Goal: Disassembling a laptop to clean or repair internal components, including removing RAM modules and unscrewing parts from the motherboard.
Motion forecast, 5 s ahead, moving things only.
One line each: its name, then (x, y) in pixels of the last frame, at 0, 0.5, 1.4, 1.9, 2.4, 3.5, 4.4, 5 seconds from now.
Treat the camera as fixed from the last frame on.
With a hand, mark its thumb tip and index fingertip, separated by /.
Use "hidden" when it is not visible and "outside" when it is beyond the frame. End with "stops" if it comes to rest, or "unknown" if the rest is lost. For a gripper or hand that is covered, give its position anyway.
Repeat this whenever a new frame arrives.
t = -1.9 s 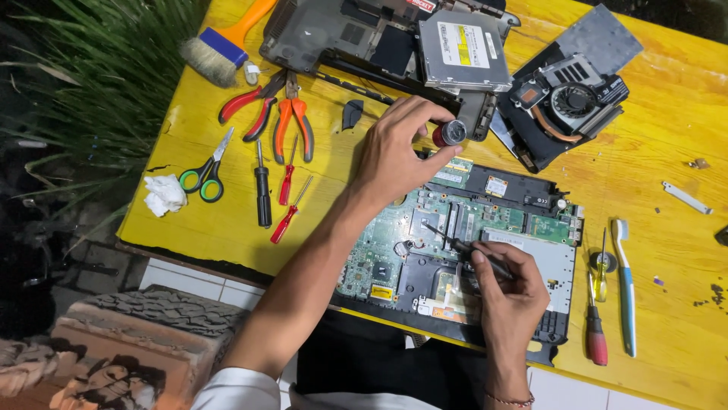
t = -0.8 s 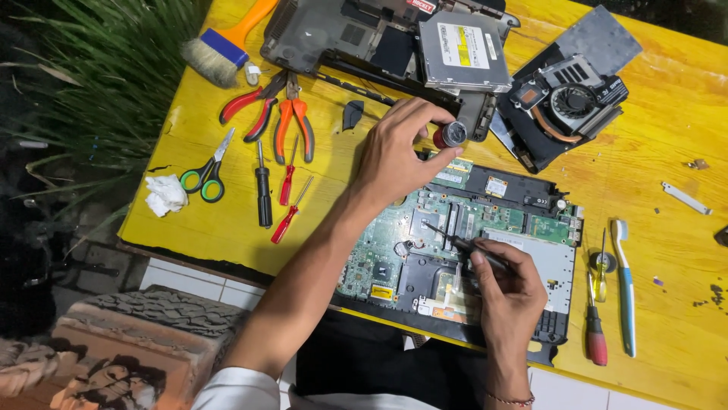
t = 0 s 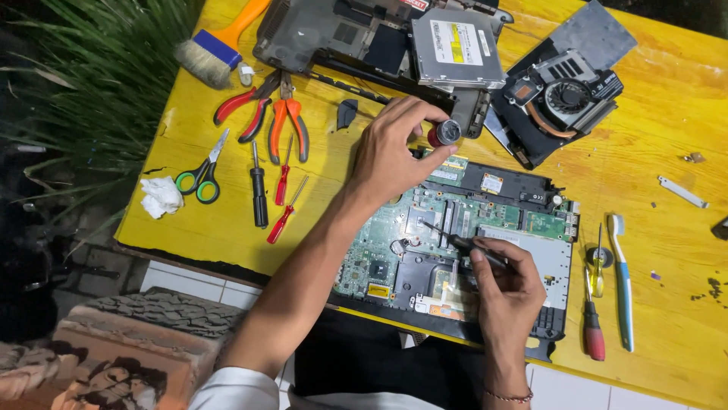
small red thermal paste jar: (445, 133) (445, 133) (446, 134) (445, 134) (447, 135) (458, 145) stops
slim black-handled screwdriver: (466, 246) (465, 246) (465, 247) (465, 247) (469, 246) (497, 183) (505, 188) (508, 186)
left hand: (453, 147)/(445, 125) (453, 148)/(446, 125) (454, 147)/(446, 128) (454, 147)/(446, 128) (457, 149)/(448, 127) (459, 152)/(468, 133) (458, 153)/(471, 136) (459, 156)/(473, 138)
right hand: (474, 255)/(486, 242) (472, 256)/(482, 243) (473, 255)/(482, 244) (473, 254)/(483, 243) (481, 253)/(491, 243) (494, 186)/(503, 175) (502, 189)/(515, 180) (508, 184)/(523, 178)

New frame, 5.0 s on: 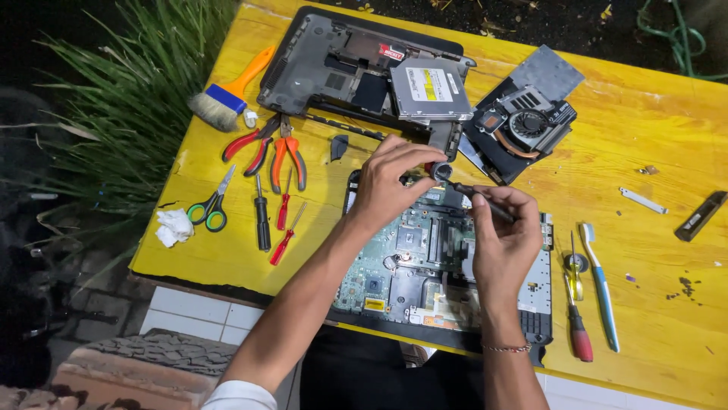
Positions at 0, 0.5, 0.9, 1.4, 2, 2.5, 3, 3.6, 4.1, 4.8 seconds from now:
small red thermal paste jar: (438, 171) (427, 161) (420, 152) stops
slim black-handled screwdriver: (479, 198) (498, 221) (456, 258) (448, 260) (445, 258) (440, 260) stops
left hand: (437, 177)/(447, 160) (430, 171)/(433, 151) (425, 162)/(421, 139) stops
right hand: (478, 197)/(490, 191) (499, 219)/(514, 210) (460, 266)/(478, 251) (452, 275)/(460, 261) (449, 268)/(453, 256) (444, 276)/(447, 261) (439, 284)/(438, 266) (441, 286)/(441, 267) (441, 281)/(441, 263) (442, 280)/(449, 261)

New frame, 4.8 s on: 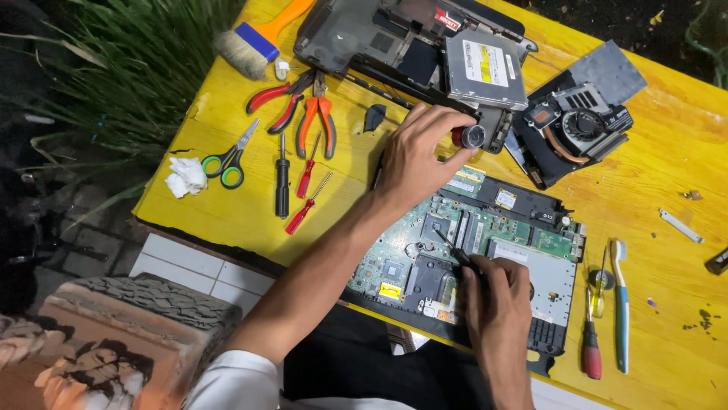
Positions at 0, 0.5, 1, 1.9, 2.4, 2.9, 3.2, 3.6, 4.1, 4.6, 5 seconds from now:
right hand: (467, 277)/(477, 258) (472, 276)/(473, 261) (485, 275)/(481, 268) (475, 271)/(474, 263) (475, 274)/(474, 267) (477, 270)/(475, 262) (479, 270)/(478, 260) (475, 276)/(475, 267) (473, 277)/(480, 262) (466, 283)/(474, 262) (465, 283)/(468, 265)

